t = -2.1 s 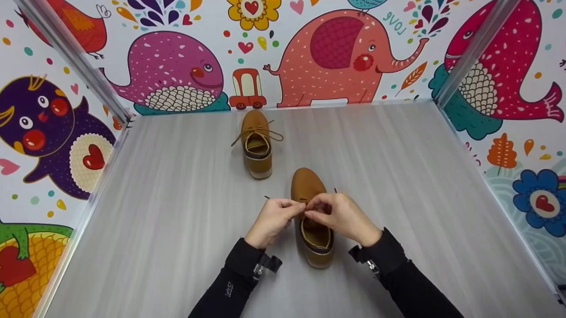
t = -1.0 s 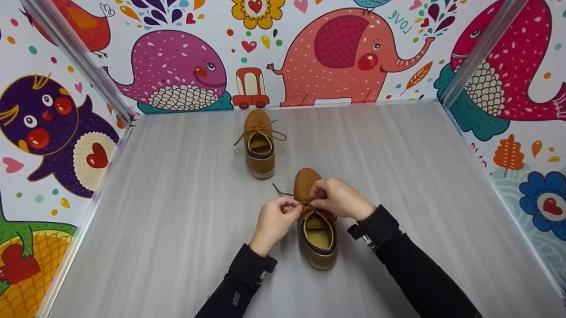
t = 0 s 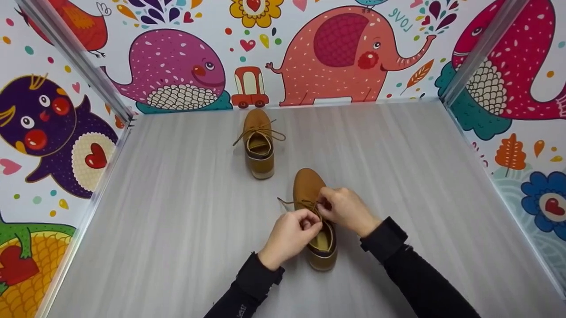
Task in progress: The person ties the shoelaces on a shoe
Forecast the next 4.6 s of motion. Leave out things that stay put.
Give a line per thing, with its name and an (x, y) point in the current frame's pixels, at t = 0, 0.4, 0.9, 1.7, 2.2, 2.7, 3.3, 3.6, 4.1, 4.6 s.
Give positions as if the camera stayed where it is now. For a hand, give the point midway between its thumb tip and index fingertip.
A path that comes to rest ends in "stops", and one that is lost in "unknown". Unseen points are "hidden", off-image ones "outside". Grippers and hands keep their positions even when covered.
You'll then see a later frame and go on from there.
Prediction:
left hand: (320, 228) (307, 203) (312, 210) (308, 210) (303, 209) (290, 212) (294, 207) (286, 206) (283, 214) (288, 205)
right hand: (320, 208) (317, 207) (315, 208) (319, 219) (327, 213) (337, 211) (333, 214) stops

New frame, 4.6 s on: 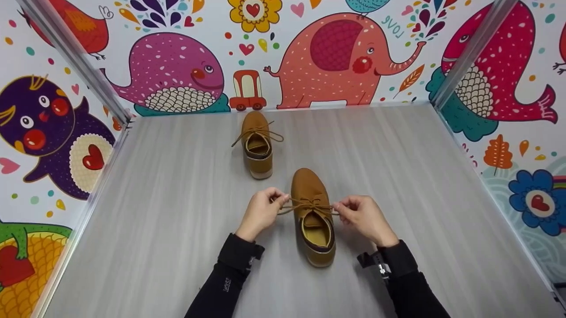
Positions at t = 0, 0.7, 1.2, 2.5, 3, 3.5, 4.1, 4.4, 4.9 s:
left hand: (287, 203) (274, 210) (284, 226) (264, 218) (266, 217) (269, 218) (274, 222) (281, 229) (300, 236)
right hand: (333, 213) (339, 216) (338, 223) (346, 220) (349, 218) (349, 219) (347, 220) (344, 226) (332, 239)

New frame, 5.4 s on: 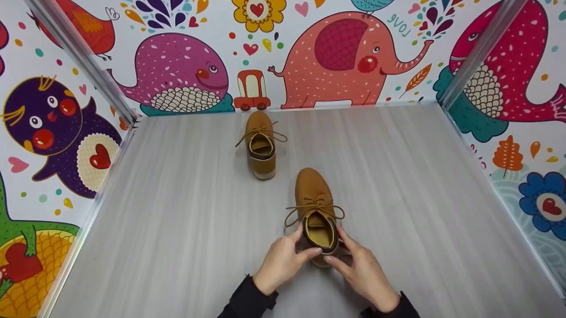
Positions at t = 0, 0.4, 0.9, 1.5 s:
tan leather shoe: (317, 217) (323, 196) (327, 161) (329, 142)
brown shoelace: (316, 207) (322, 187) (327, 151) (329, 131)
left hand: (310, 239) (318, 216) (325, 176) (325, 153)
right hand: (332, 244) (337, 221) (340, 180) (340, 157)

